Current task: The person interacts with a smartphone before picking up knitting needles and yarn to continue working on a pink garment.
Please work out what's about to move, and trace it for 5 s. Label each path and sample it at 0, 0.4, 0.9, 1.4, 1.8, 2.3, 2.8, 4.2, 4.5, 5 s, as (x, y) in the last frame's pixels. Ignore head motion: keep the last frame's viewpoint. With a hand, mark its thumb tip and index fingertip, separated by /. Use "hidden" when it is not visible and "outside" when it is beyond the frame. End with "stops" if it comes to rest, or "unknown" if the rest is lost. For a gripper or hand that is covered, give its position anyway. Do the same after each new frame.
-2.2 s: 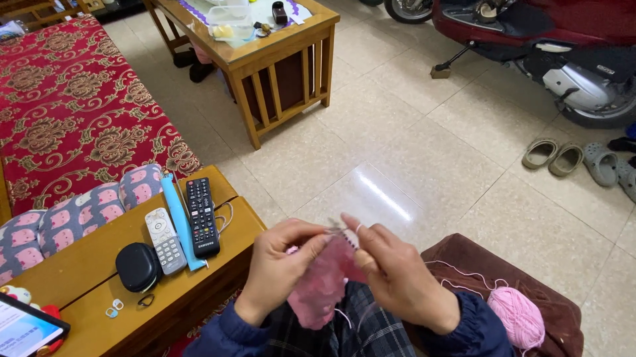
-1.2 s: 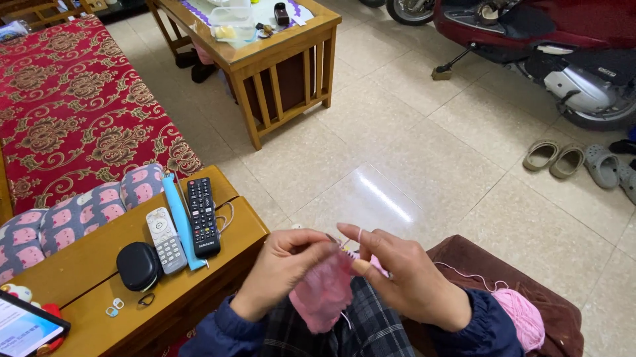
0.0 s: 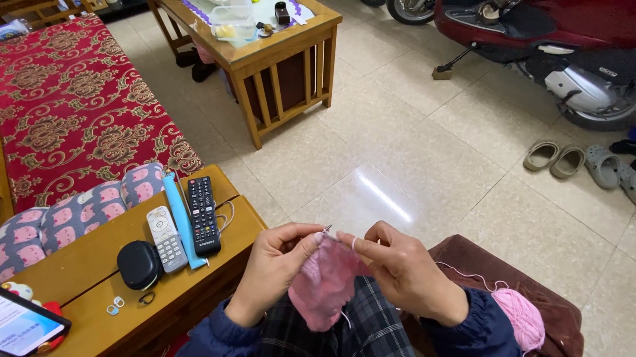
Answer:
pink knitted garment on needles: (324, 282) (333, 299) (326, 287) (324, 281) (321, 279) (319, 280) (326, 296) (320, 271) (327, 273) (320, 272)
left hand: (322, 238)/(328, 230) (347, 258)/(353, 254) (330, 242)/(339, 240) (324, 239)/(328, 233) (317, 234)/(324, 222) (314, 232)/(320, 226) (338, 249)/(339, 245) (316, 225)/(323, 217) (321, 237)/(331, 222) (313, 226)/(321, 217)
right hand: (370, 256)/(339, 236) (347, 270)/(339, 218) (361, 249)/(340, 223) (359, 257)/(338, 222) (357, 255)/(343, 220) (374, 253)/(334, 230) (345, 269)/(336, 219) (359, 241)/(339, 214) (361, 232)/(340, 206) (369, 238)/(336, 214)

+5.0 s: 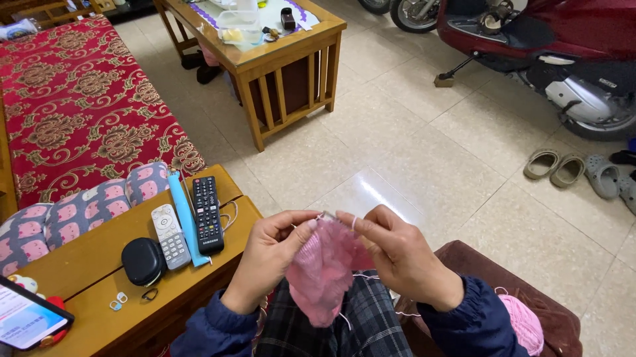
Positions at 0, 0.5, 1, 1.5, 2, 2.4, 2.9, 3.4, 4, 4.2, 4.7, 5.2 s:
pink knitted garment on needles: (323, 271) (328, 293) (318, 271) (322, 279) (322, 272) (324, 279) (324, 293) (320, 279) (323, 281) (324, 277) (327, 278) (324, 284)
left hand: (317, 225)/(325, 217) (344, 247)/(348, 242) (320, 225)/(328, 220) (327, 232)/(336, 226) (319, 227)/(322, 219) (327, 235)/(332, 225) (342, 248)/(349, 245) (320, 230)/(328, 227) (324, 235)/(330, 234) (329, 236)/(331, 228) (323, 236)/(331, 229) (329, 242)/(334, 238)
right hand: (371, 239)/(340, 214) (345, 261)/(335, 208) (358, 239)/(334, 212) (361, 239)/(336, 211) (360, 243)/(336, 218) (349, 256)/(338, 212) (348, 261)/(330, 222) (372, 249)/(336, 231) (363, 252)/(342, 234) (362, 250)/(343, 218) (369, 245)/(346, 221) (353, 257)/(339, 228)

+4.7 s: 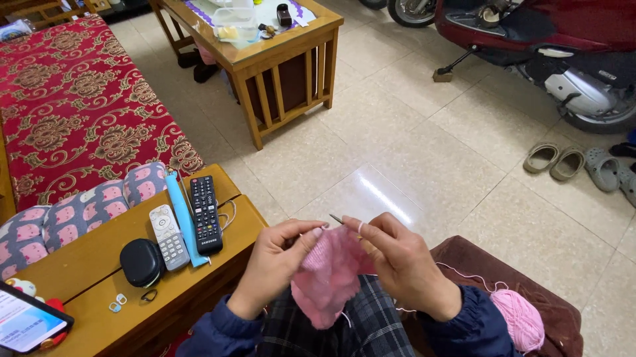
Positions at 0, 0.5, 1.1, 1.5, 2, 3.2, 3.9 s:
left hand: (322, 235)/(330, 227) (328, 241)/(333, 236) (325, 236)/(326, 230) (325, 241)/(334, 229) (326, 232)/(332, 230) (320, 230)/(325, 219) (309, 237)/(327, 229)
right hand: (368, 243)/(345, 219) (353, 256)/(338, 227) (354, 256)/(336, 228) (360, 252)/(343, 216) (345, 250)/(335, 221) (352, 256)/(335, 228) (377, 249)/(343, 217)

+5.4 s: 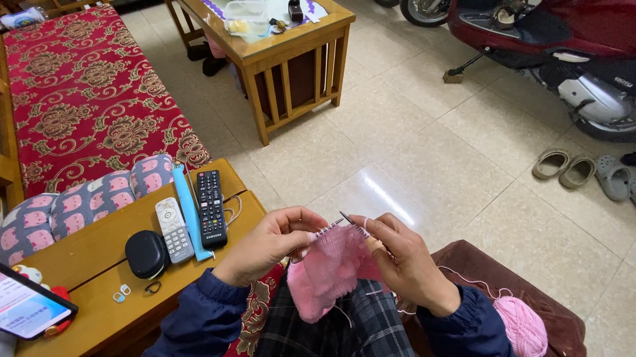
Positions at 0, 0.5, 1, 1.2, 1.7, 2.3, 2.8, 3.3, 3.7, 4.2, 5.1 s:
pink knitted garment on needles: (324, 271) (324, 272) (324, 272) (325, 270) (327, 270) (333, 274) (341, 274) (335, 263) (334, 267) (334, 265) (342, 271)
left hand: (316, 237)/(327, 228) (327, 233)/(326, 232) (325, 227)/(336, 216) (326, 225)/(334, 217) (326, 228)/(332, 217) (330, 224)/(333, 212) (348, 242)/(350, 234) (330, 223)/(329, 201) (337, 230)/(346, 232) (333, 233)/(344, 223) (353, 243)/(358, 233)
right hand: (384, 248)/(353, 217) (382, 249)/(351, 219) (374, 252)/(338, 225) (374, 255)/(336, 224) (373, 258)/(335, 222) (349, 255)/(341, 219) (354, 253)/(361, 202) (355, 254)/(351, 222) (370, 239)/(359, 208) (380, 244)/(357, 215) (356, 252)/(360, 203)

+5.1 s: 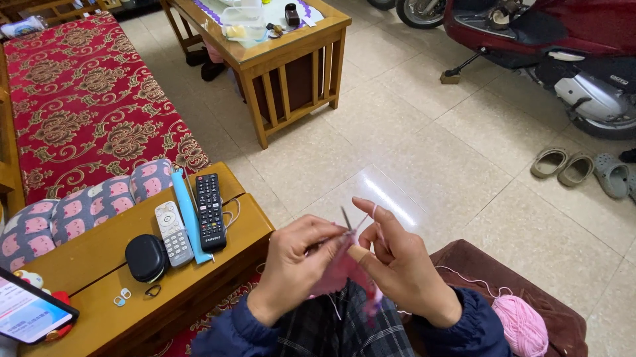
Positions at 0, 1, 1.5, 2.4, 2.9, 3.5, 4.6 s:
pink knitted garment on needles: (338, 271) (328, 266) (347, 277) (328, 265) (345, 280) (328, 263) (325, 257)
left hand: (348, 243)/(353, 233) (324, 223)/(330, 219) (349, 250)/(357, 245) (322, 225)/(329, 218) (346, 248)/(354, 244) (329, 232)/(337, 229) (320, 222)/(325, 210)
right hand: (352, 252)/(355, 203) (373, 246)/(340, 221) (352, 261)/(344, 209) (375, 248)/(340, 223) (348, 263)/(341, 212) (363, 239)/(341, 211) (344, 252)/(333, 217)

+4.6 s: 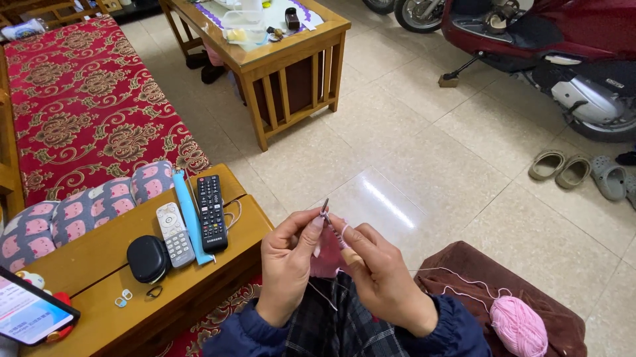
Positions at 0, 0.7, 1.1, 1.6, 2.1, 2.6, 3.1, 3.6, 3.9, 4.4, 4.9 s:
pink knitted garment on needles: (327, 258) (336, 262) (342, 267) (331, 273) (328, 262) (330, 259) (345, 278) (327, 265) (331, 262) (323, 276) (323, 289)
left hand: (321, 223)/(326, 211) (335, 231)/(338, 221) (341, 238)/(346, 232) (334, 235)/(341, 236) (323, 227)/(331, 215) (321, 224)/(325, 213) (345, 245)/(352, 237) (330, 224)/(337, 215) (332, 227)/(331, 232) (329, 230)/(345, 227) (319, 232)/(326, 228)
right hand: (346, 252)/(335, 217) (344, 247)/(351, 200) (348, 262)/(344, 206) (367, 241)/(340, 217) (383, 248)/(338, 219) (359, 251)/(335, 218) (343, 263)/(339, 212) (355, 237)/(340, 204) (336, 244)/(340, 188) (341, 233)/(330, 218) (346, 248)/(330, 233)

